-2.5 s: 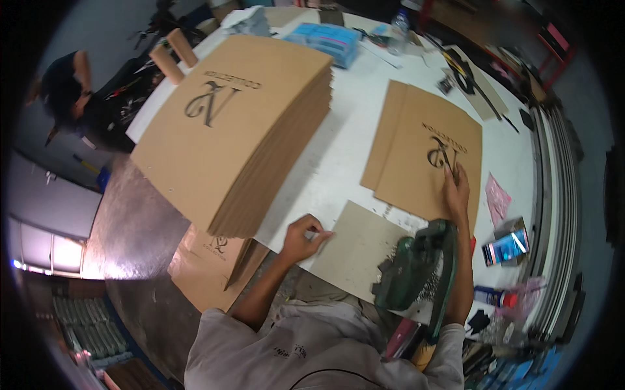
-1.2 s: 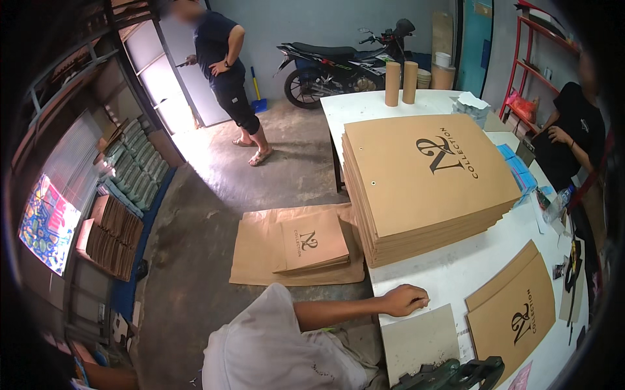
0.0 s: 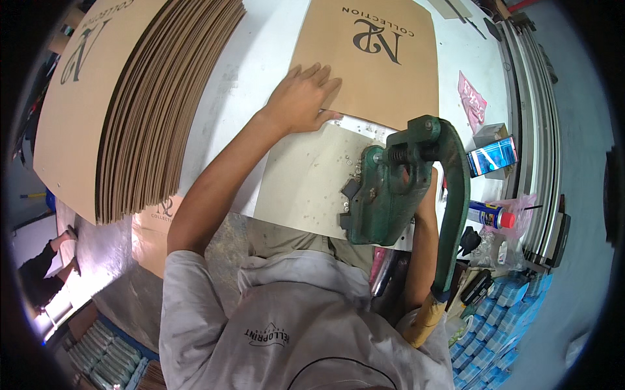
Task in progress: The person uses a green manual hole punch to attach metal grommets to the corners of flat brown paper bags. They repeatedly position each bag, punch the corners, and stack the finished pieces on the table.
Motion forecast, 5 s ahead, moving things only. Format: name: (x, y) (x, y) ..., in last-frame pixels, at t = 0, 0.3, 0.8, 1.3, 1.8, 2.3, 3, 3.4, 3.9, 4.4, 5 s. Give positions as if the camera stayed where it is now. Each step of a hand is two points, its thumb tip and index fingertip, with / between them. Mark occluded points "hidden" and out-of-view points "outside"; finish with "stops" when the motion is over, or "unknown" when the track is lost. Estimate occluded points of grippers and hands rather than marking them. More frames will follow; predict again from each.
brown paper bag with logo: (369, 54) (366, 56) (358, 66) (347, 86) (349, 98) (344, 96) (358, 80) stops
left hand: (338, 116)/(335, 79) (364, 118)/(369, 95) (364, 114)/(384, 112) (363, 145)/(374, 137) (375, 163)/(379, 148) (372, 160)/(373, 148) (365, 138)/(379, 127) (309, 127)/(346, 116) (334, 122)/(361, 115) (327, 124)/(362, 113) (330, 124)/(348, 116)
right hand: (399, 167)/(400, 168) (401, 178)/(407, 163) (417, 144)/(419, 136) (410, 158)/(408, 151) (405, 164)/(403, 164) (464, 199)/(467, 184) (439, 185)/(439, 178) (418, 167)/(418, 166) (411, 171)/(410, 169) (409, 168)/(411, 167) (403, 167)/(404, 163)

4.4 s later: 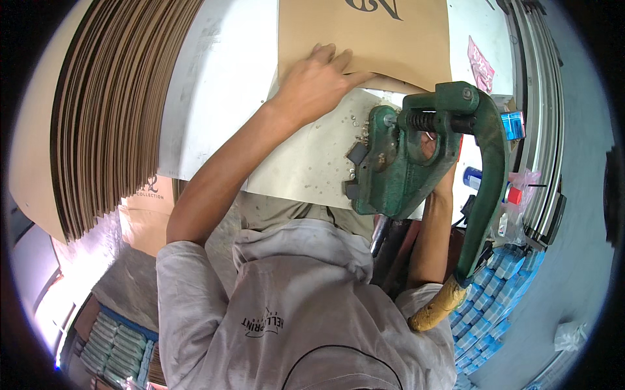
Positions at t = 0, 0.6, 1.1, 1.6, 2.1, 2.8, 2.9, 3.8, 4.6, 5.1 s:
brown paper bag with logo: (364, 34) (367, 35) (369, 36) (368, 37) (386, 43) (387, 54) (392, 56) (402, 15) (365, 16) (354, 21)
left hand: (327, 81)/(367, 70) (330, 81)/(350, 72) (331, 82)/(355, 73) (335, 82)/(356, 73) (367, 109)/(378, 97) (377, 126)/(380, 112) (379, 128)/(382, 113) (362, 47)/(370, 42) (347, 63)/(356, 47) (357, 67)/(367, 65)
right hand: (419, 133)/(420, 132) (411, 131)/(411, 127) (408, 138)/(410, 130) (395, 126)/(399, 126) (416, 121)/(413, 119) (412, 129)/(407, 134) (414, 131)/(409, 136) (468, 151)/(466, 139) (410, 131)/(410, 124) (406, 126)/(406, 117)

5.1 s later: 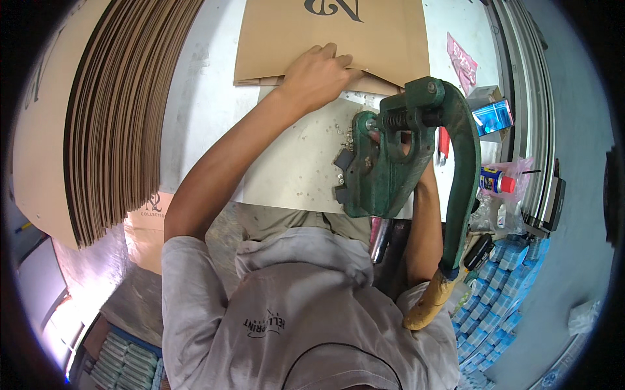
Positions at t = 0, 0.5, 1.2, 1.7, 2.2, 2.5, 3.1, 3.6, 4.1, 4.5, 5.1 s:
brown paper bag with logo: (332, 34) (335, 59) (332, 65) (332, 51) (337, 44) (344, 41) (345, 45) stops
left hand: (338, 78)/(349, 75) (360, 128)/(365, 115) (360, 128)/(362, 111) (350, 115)/(365, 95) (294, 105)/(321, 86) (319, 93)/(350, 78) (315, 94)/(350, 76) (318, 94)/(340, 82) stops
right hand: (391, 129)/(391, 121) (401, 134)/(399, 124) (441, 147)/(441, 138) (508, 187)/(506, 155) (411, 122)/(414, 118) (377, 142)/(384, 125) (382, 143)/(383, 135) (391, 136)/(395, 126) (394, 146)/(398, 132) (400, 138)/(403, 130) (392, 130)/(391, 127)

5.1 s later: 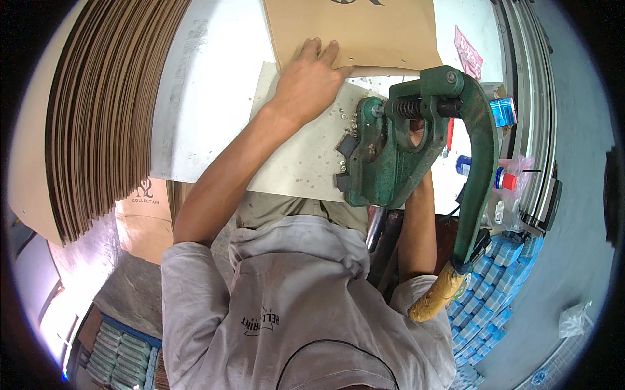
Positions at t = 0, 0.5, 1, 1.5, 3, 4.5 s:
brown paper bag with logo: (353, 29) (356, 28) (377, 42) (376, 46) (372, 2) hidden
left hand: (318, 78)/(347, 65) (328, 78)/(352, 64) (370, 115)/(376, 98) (374, 119)/(375, 106) (333, 55)/(359, 38) (52, 266)/(49, 273)
right hand: (396, 117)/(396, 114) (418, 107)/(411, 99) (410, 116)/(403, 109) (405, 118)/(400, 119) (374, 129)/(368, 122) (391, 124)/(391, 112)

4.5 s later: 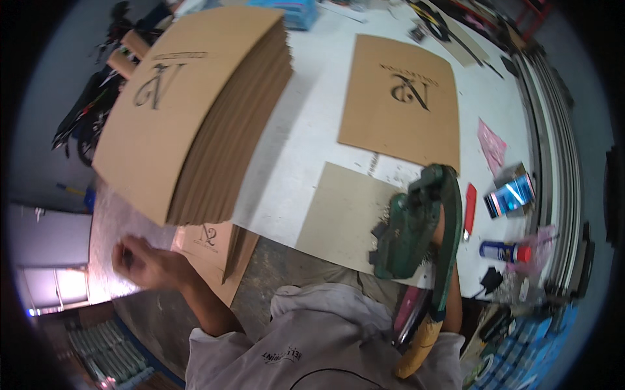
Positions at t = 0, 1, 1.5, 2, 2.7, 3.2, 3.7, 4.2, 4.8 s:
brown paper bag with logo: (402, 99) (373, 135) (371, 146) (367, 152) (379, 136) (375, 133) (375, 134) (376, 134) (394, 144)
left hand: (134, 236)/(125, 239) (380, 189)/(396, 182) (396, 207)/(398, 192) (395, 203)/(394, 190) (362, 194)/(384, 182) (336, 170)/(370, 160) (338, 172)/(372, 162) (339, 171)/(372, 160) (379, 194)/(389, 184)
right hand: (415, 213)/(415, 203) (433, 206)/(429, 199) (439, 204)/(430, 198) (504, 245)/(500, 221) (444, 214)/(445, 209) (440, 230)/(441, 220) (434, 223)/(438, 216) (413, 212)/(415, 206) (425, 199)/(424, 197)

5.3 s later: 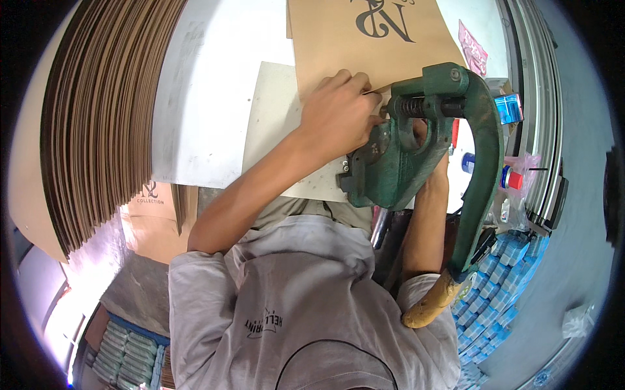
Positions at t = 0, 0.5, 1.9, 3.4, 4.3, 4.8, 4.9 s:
brown paper bag with logo: (373, 44) (373, 45) outside (336, 42) (342, 26) (349, 16) (345, 17)
left hand: (373, 118)/(377, 98) (375, 117)/(373, 111) (352, 40)/(345, 43) (364, 113)/(372, 97) (338, 88)/(366, 73) (281, 80)/(314, 61) (287, 79)/(319, 60)
right hand: (416, 117)/(409, 109) (414, 119)/(409, 119) (422, 91)/(422, 89) (408, 118)/(401, 112) (471, 124)/(472, 110) (423, 102)/(423, 98) (401, 108)/(400, 103)

